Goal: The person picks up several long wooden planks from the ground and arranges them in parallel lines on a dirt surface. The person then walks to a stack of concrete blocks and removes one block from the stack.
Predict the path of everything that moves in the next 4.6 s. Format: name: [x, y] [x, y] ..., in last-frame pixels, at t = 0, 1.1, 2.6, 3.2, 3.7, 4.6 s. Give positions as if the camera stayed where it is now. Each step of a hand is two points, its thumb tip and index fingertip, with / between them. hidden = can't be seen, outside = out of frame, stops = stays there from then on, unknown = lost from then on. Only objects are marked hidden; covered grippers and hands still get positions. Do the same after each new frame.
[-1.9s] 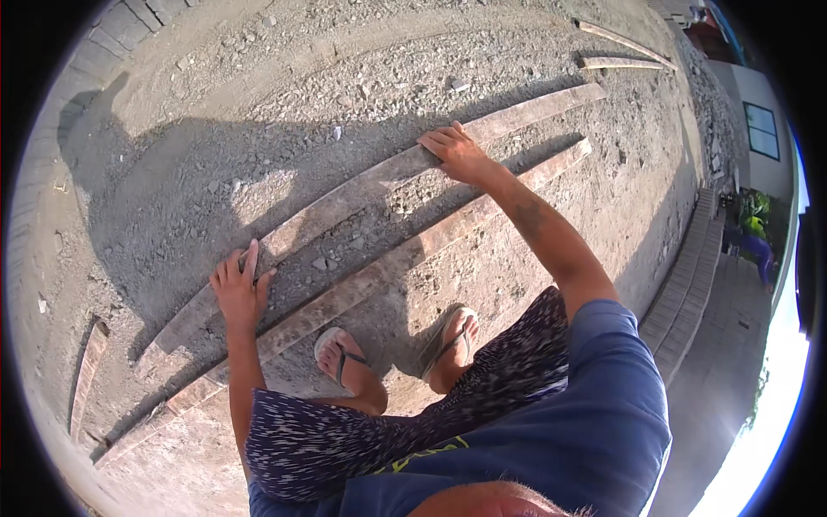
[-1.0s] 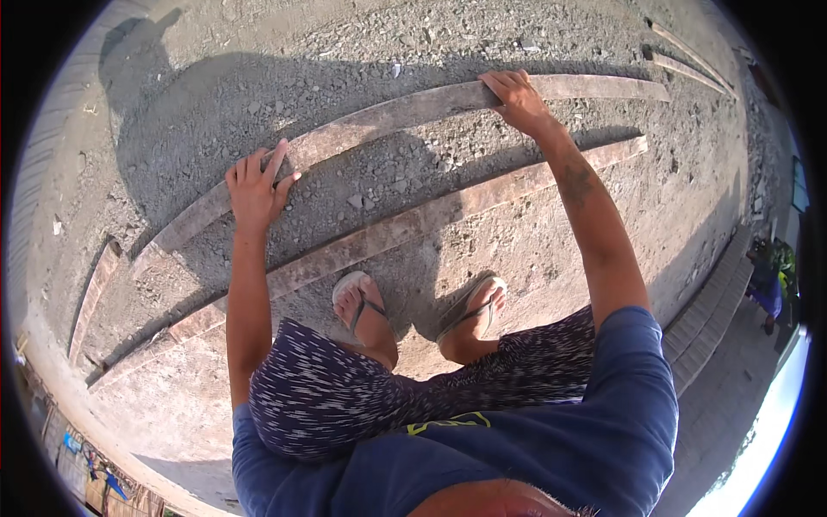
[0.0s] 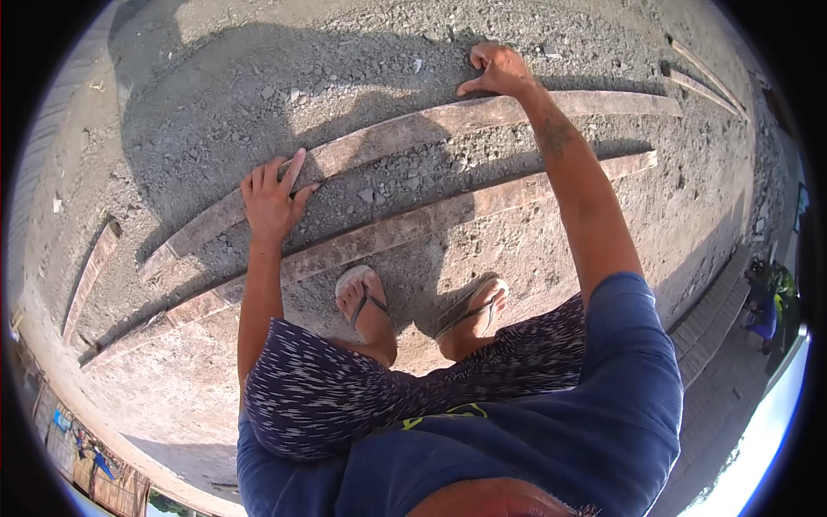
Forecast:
long weathered wooden plank: [398, 133] [390, 133] [392, 129] [391, 132] [346, 131] [254, 176]
left hand: [315, 186]/[304, 152] [313, 181]/[304, 150] [313, 180]/[304, 147] [314, 182]/[305, 149] [318, 164]/[310, 132] [112, 212]/[105, 231]
right hand: [460, 92]/[483, 67] [463, 87]/[462, 80] [457, 83]/[450, 29] [455, 87]/[445, 37] [449, 123]/[436, 81] [303, 129]/[304, 97]

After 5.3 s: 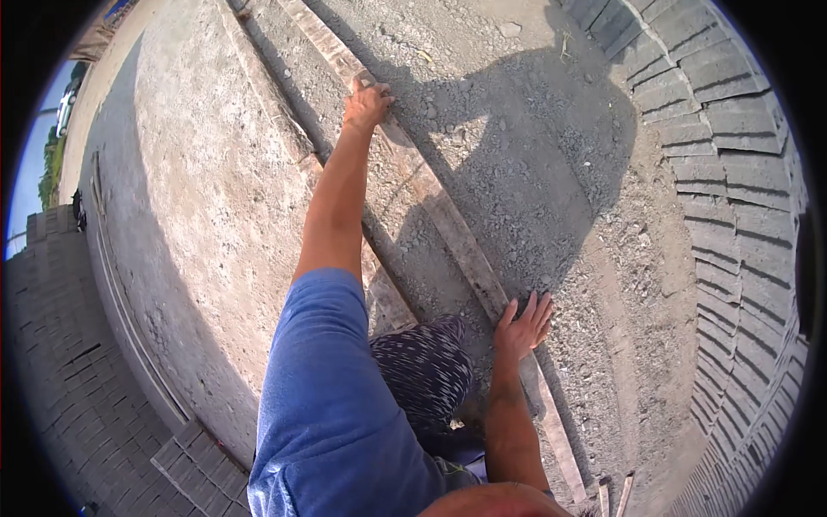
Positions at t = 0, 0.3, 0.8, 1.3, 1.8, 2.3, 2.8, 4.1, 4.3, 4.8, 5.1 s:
shorter weathered wooden plank: [314, 30] [318, 37] [330, 45] [324, 46] [312, 7] stops
left hand: [392, 97]/[387, 86] [378, 99]/[377, 87] [397, 108]/[382, 87] [388, 111]/[380, 91] [458, 186]/[471, 165] [483, 294]/[488, 269] [406, 475]/[427, 443] outside outside outside outside
right hand: [516, 301]/[536, 293] [515, 301]/[536, 293] [517, 300]/[539, 292] [502, 302]/[534, 293] [500, 299]/[534, 287] [497, 291]/[538, 280] [489, 462]/[514, 441] outside outside outside outside

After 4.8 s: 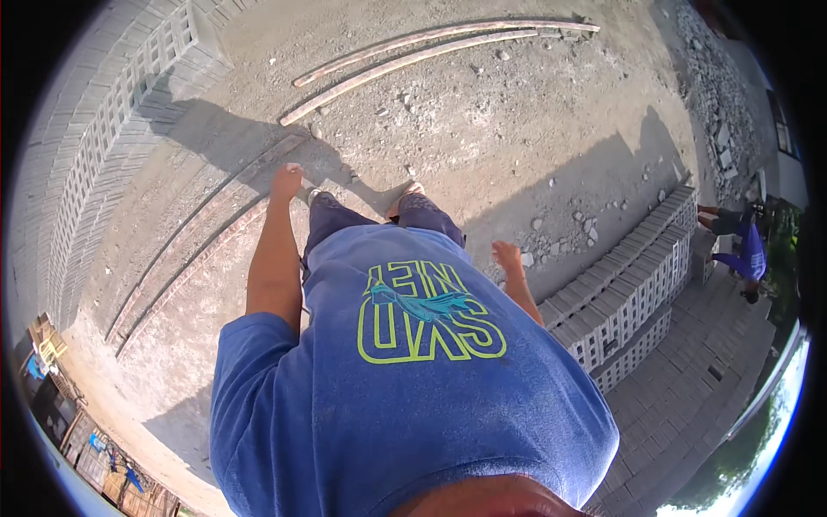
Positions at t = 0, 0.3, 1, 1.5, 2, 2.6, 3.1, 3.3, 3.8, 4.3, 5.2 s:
left hand: [300, 168]/[300, 167] [311, 192]/[310, 192] [316, 103]/[313, 107] [370, 81]/[366, 85] [394, 53]/[390, 56] [478, 10]/[474, 12] [477, 26]/[467, 28] [511, 2]/[504, 3] [563, 10]/[556, 9] [581, 104]/[572, 104] [595, 138]/[592, 140]
right hand: [492, 243]/[492, 243] [545, 144]/[545, 144] [494, 238]/[491, 239] [602, 155]/[599, 159] [551, 165]/[548, 168] [620, 151]/[614, 157] [647, 100]/[643, 105] [635, 106]/[631, 111] [649, 137]/[645, 143] [668, 73]/[665, 76] [612, 23]/[608, 22]

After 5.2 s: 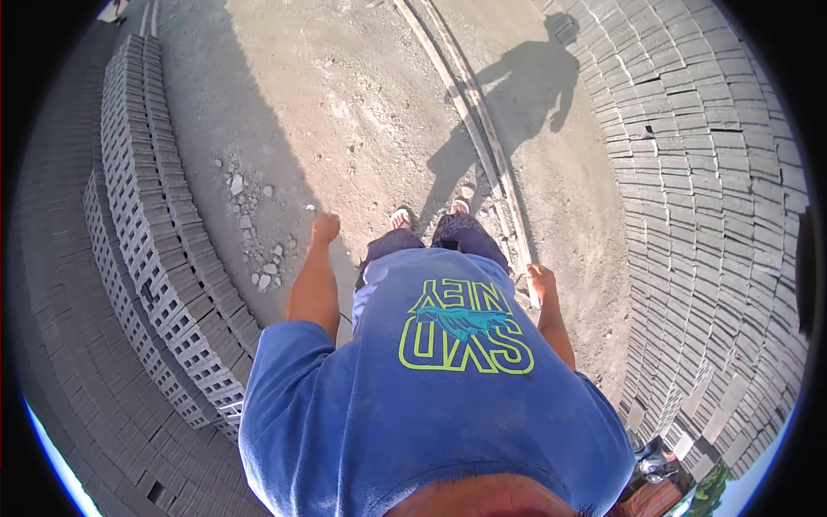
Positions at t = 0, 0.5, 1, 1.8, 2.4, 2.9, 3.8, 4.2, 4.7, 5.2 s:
left hand: [334, 226]/[333, 226] [366, 214]/[363, 209] [347, 274]/[344, 270] [385, 140]/[376, 137] [387, 42]/[370, 32] unknown
right hand: [527, 265]/[528, 264] [541, 211]/[540, 211] [505, 170]/[505, 166] [517, 148]/[517, 149] [514, 201]/[514, 206] [452, 112]/[455, 117] [443, 218]/[439, 225] [518, 176]/[515, 182] [444, 215]/[447, 223] [525, 120]/[520, 127]

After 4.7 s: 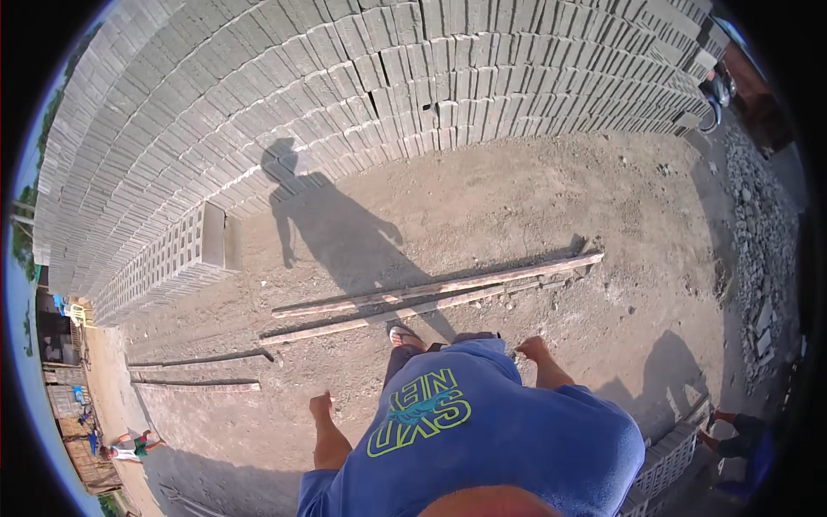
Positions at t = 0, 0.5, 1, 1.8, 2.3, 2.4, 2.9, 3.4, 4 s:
left hand: [346, 377]/[347, 387] [325, 287]/[324, 283] [318, 186]/[319, 188] outside outside outside outside outside outside
right hand: [534, 351]/[539, 348] [462, 264]/[466, 267] [426, 137]/[431, 139] outside outside outside outside outside outside

